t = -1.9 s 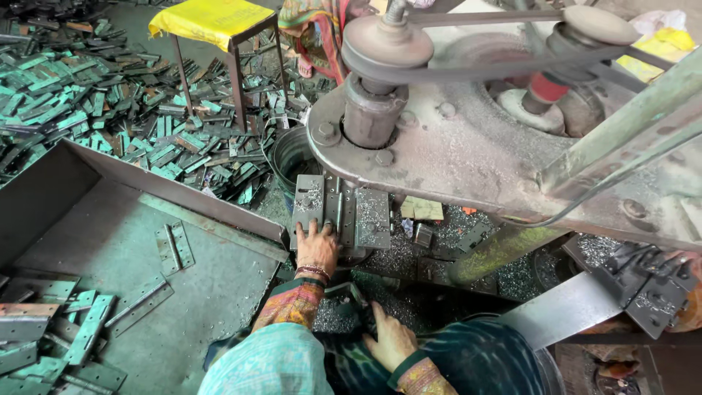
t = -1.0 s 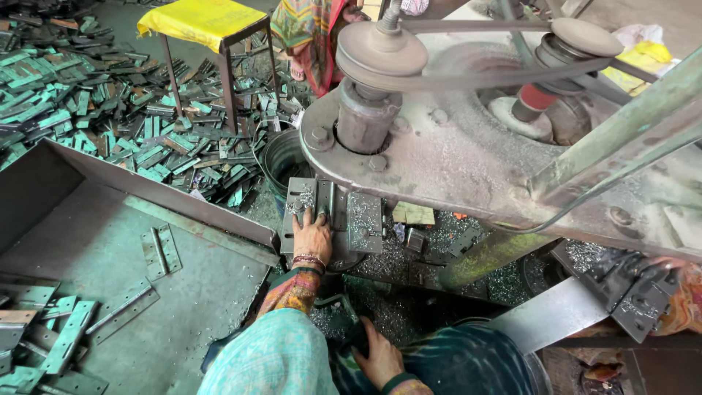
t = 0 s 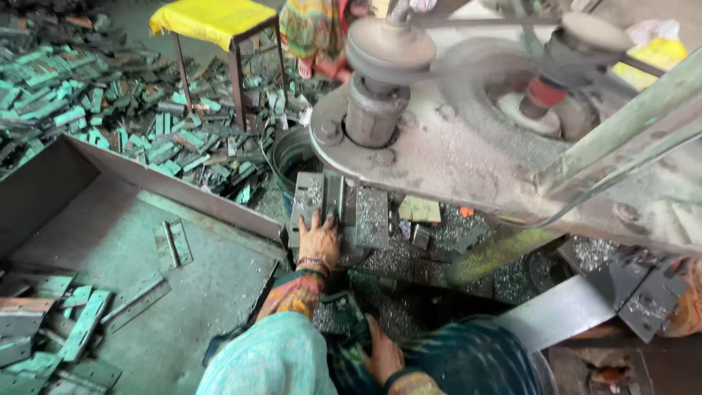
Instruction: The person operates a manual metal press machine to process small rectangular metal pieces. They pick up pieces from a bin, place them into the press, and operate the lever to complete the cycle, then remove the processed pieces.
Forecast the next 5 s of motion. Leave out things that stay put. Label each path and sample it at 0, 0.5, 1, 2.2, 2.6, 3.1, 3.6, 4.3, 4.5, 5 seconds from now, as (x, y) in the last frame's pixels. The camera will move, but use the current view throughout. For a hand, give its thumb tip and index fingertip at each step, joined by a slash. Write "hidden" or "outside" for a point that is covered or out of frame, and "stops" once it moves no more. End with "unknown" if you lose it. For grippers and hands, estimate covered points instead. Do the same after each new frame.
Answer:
steel butt hinge: (341, 200) (341, 198) (342, 196) (340, 241) (340, 258) (361, 239) (341, 239) (342, 220) (335, 213) (343, 203)
left hand: (339, 236)/(337, 222) (339, 224)/(335, 210) (340, 222)/(336, 209) (335, 277)/(331, 266) (334, 260)/(333, 249) (326, 237)/(321, 223) (333, 265)/(337, 244) (339, 253)/(333, 240) (332, 238)/(330, 229) (338, 231)/(336, 225)
right hand: (359, 351)/(371, 313) (361, 353)/(371, 313) (366, 345)/(377, 307) (366, 346)/(377, 308) (359, 335)/(375, 306) (381, 256)/(387, 244) (357, 294)/(358, 270) (368, 345)/(379, 304) (362, 346)/(371, 306) (367, 341)/(378, 303)

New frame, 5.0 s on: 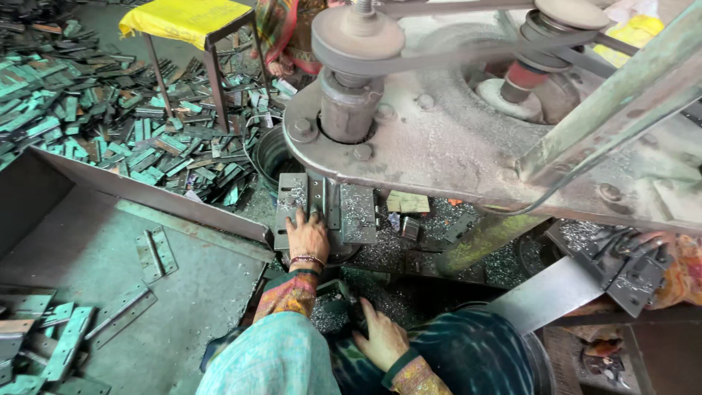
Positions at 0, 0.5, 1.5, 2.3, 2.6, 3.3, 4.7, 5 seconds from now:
steel butt hinge: (122, 314) (122, 314) (122, 314) (162, 328) (212, 351) (235, 266) (327, 210) (327, 219)
bent metal press lever: (352, 305) (352, 316) (360, 320) (364, 316) (364, 308) (355, 313) (354, 314) (354, 307)
left hand: (323, 230)/(320, 224) (328, 238)/(323, 226) (294, 235)/(283, 220) (182, 339)/(168, 324) (214, 351)/(208, 331) (237, 266)/(223, 240) (315, 248)/(320, 235) (317, 248)/(320, 239)
right hand: (357, 339)/(367, 300) (352, 348)/(363, 309) (368, 352)/(376, 314) (377, 339)/(378, 299) (381, 338)/(386, 297) (362, 344)/(368, 305) (355, 344)/(366, 310) (357, 337)/(368, 299)

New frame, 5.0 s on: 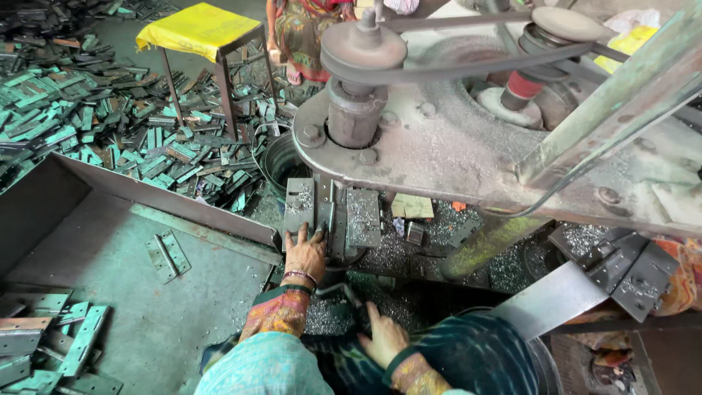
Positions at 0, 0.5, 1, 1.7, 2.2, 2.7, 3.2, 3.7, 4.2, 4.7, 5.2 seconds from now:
steel butt hinge: (331, 221) (328, 207) (330, 206) (331, 203) (329, 194) (328, 188) (326, 220) (331, 241) (352, 249) (327, 238) (330, 222)
left hand: (321, 249)/(324, 240) (325, 251)/(322, 235) (326, 235)/(324, 225) (328, 224)/(326, 219) (324, 228)/(322, 217) (326, 214)/(322, 207) (326, 260)/(321, 253) (330, 265)/(327, 258) (327, 242)/(325, 233) (329, 270)/(322, 242) (326, 260)/(327, 238)
right hand: (361, 337)/(372, 300) (356, 337)/(366, 307) (360, 345)/(370, 308) (355, 344)/(367, 309) (360, 337)/(370, 299) (356, 337)/(368, 304) (359, 336)/(368, 299) (360, 341)/(370, 303) (369, 273)/(374, 255) (350, 276)/(344, 254) (357, 335)/(369, 296)

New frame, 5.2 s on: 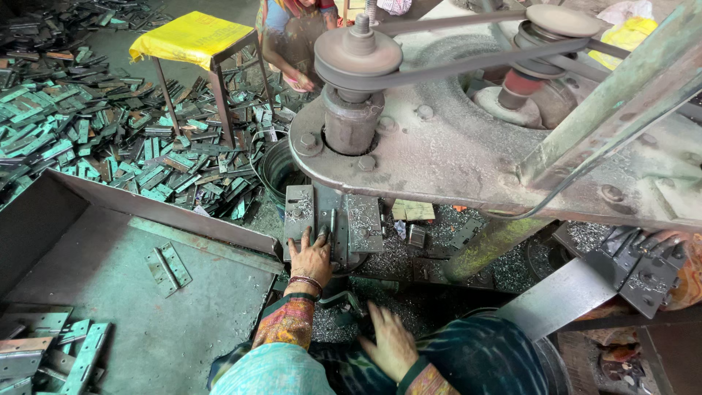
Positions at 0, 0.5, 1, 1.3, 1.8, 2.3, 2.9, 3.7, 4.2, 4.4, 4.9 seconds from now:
steel butt hinge: (332, 227) (331, 223) (331, 214) (332, 212) (332, 205) (331, 199) (331, 202) stops
steel butt hinge: (168, 269) (168, 269) (168, 269) (168, 269) (168, 269) (168, 269) (168, 269) (152, 275) (171, 308) (184, 370) outside
left hand: (330, 265)/(329, 242) (328, 251)/(326, 249) (329, 240)/(327, 235) (331, 232)/(331, 229) (329, 240)/(327, 228) (333, 242)/(330, 230) (332, 230)/(326, 215) (205, 287)/(191, 280) (205, 328)/(204, 331) (203, 386)/(195, 392) (196, 389)/(161, 382)
right hand: (362, 341)/(373, 300) (368, 345)/(374, 306) (366, 348)/(374, 308) (365, 350)/(372, 309) (364, 338)/(371, 299) (361, 346)/(371, 311) (359, 348)/(369, 313) (382, 347)/(380, 304) (383, 341)/(382, 302) (384, 344)/(387, 303) (374, 345)/(378, 304)

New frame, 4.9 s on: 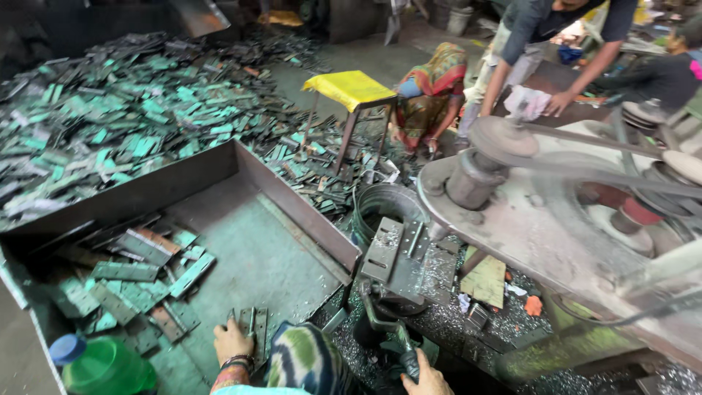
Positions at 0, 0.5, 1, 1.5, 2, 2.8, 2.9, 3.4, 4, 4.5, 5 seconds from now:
steel butt hinge: (251, 330) (271, 301) (400, 244) (424, 258) (425, 251) (427, 238) (426, 239) (428, 238) (430, 232) (428, 229) (431, 222)
left hand: (250, 332)/(230, 311) (268, 301)/(250, 277) (384, 252)/(381, 226) (404, 295)/(404, 266) (398, 278)/(405, 267) (405, 266)/(404, 261) (404, 269)/(403, 263) (407, 270)/(404, 265) (410, 258)/(410, 253) (405, 263)/(405, 253) (409, 254)/(408, 244)
right hand: (402, 378)/(419, 344) (401, 369)/(418, 339) (406, 361)/(424, 330) (407, 368)/(426, 334) (397, 378)/(419, 349) (401, 371)/(418, 346) (401, 369)/(419, 341) (398, 370)/(418, 344) (398, 371)/(418, 342) (404, 369)/(422, 341) (392, 378)/(416, 354)

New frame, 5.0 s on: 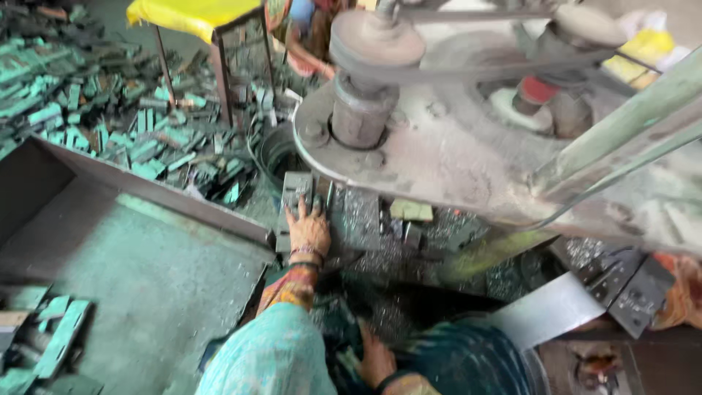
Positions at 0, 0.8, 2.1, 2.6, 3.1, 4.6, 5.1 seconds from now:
steel butt hinge: (329, 197) (325, 246) (327, 248) (327, 236) (328, 234) (326, 224) (326, 223)
left hand: (326, 228)/(322, 216) (323, 285)/(320, 270) (324, 276)/(318, 250) (321, 258)/(325, 247) (317, 260)/(323, 251) (325, 255)/(322, 253) (324, 252)/(321, 246)
right hand: (348, 357)/(366, 322) (354, 355)/(364, 315) (344, 292)/(341, 270) (355, 362)/(365, 317) (359, 354)/(368, 311) (356, 353)/(366, 313) (353, 353)/(365, 313)

